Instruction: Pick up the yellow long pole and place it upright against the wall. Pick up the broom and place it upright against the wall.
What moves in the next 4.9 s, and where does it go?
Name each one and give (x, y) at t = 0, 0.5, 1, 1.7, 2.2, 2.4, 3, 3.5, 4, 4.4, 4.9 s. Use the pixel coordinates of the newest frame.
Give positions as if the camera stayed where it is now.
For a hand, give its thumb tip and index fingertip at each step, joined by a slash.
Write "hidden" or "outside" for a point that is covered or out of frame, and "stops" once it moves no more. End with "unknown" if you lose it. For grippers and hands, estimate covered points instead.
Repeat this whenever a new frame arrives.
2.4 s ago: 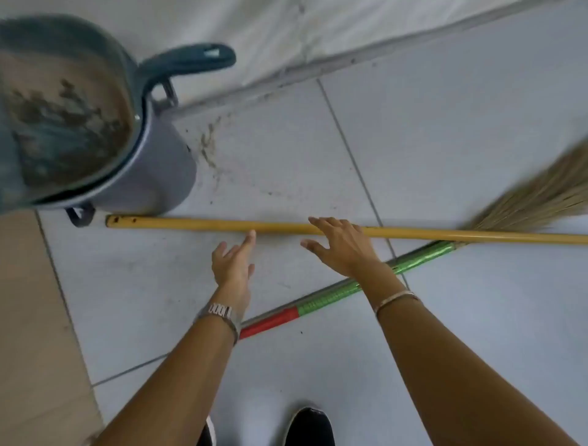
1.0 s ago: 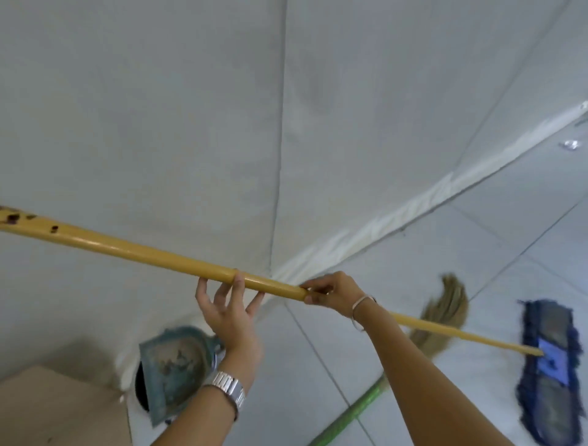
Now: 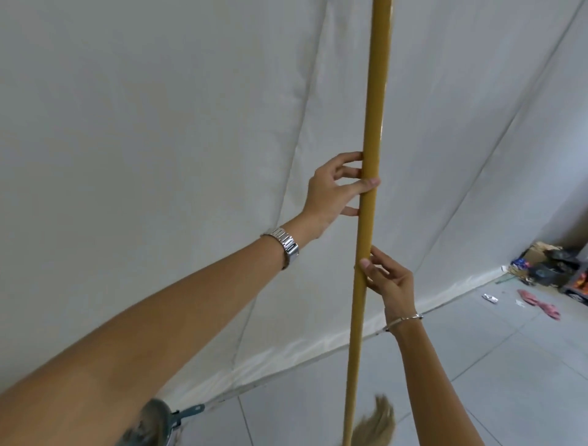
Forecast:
yellow-handled flat mop: (365, 235) (237, 164) outside outside outside outside outside stops
left hand: (376, 181)/(366, 157) (227, 34)/(222, 1) outside outside outside outside outside outside (89, 233)/(76, 205) (236, 375)/(229, 353) outside
right hand: (360, 262)/(364, 245) (201, 188)/(212, 166) outside outside outside outside outside outside (151, 241)/(168, 219) (259, 369)/(265, 351) outside

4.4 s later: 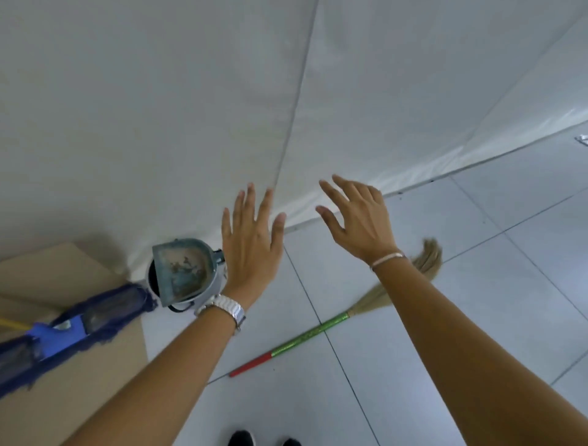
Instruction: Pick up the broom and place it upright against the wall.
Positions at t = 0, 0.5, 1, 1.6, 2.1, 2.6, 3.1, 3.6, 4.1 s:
straw broom with red and green handle: (335, 321) (335, 321) (323, 327) (307, 296) (276, 271) (267, 203) hidden hidden hidden
left hand: (283, 214)/(267, 185) (279, 339)/(265, 335) (260, 362)/(260, 363) (223, 283)/(222, 281) (207, 199)/(210, 196) outside unknown
right hand: (319, 207)/(324, 183) (304, 332)/(305, 316) (296, 344)/(291, 340) (268, 294)/(263, 286) (252, 251)/(250, 238) (268, 168)/(269, 142) unknown

